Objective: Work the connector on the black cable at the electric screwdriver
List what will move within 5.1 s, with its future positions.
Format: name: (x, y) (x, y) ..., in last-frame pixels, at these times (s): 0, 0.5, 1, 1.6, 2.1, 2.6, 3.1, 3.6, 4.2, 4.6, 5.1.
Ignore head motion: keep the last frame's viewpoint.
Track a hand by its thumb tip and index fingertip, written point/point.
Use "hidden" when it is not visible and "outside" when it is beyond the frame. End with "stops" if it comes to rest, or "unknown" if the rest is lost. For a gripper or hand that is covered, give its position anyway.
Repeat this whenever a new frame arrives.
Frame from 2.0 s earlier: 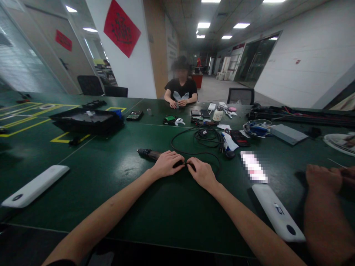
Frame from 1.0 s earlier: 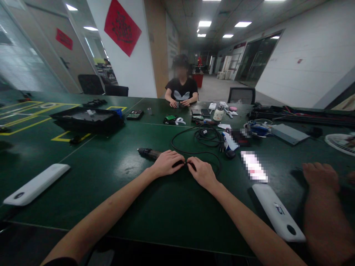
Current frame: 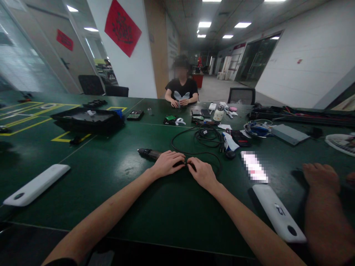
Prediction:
left hand: (184, 165)/(184, 162) (183, 166)/(185, 162) (184, 165)/(184, 162) (184, 165)/(184, 162) (183, 166)/(186, 163) (183, 165)/(184, 162) (182, 165)/(187, 163) (184, 164)/(186, 161) (184, 165)/(188, 159) (185, 163)/(190, 155) (184, 164)/(190, 155)

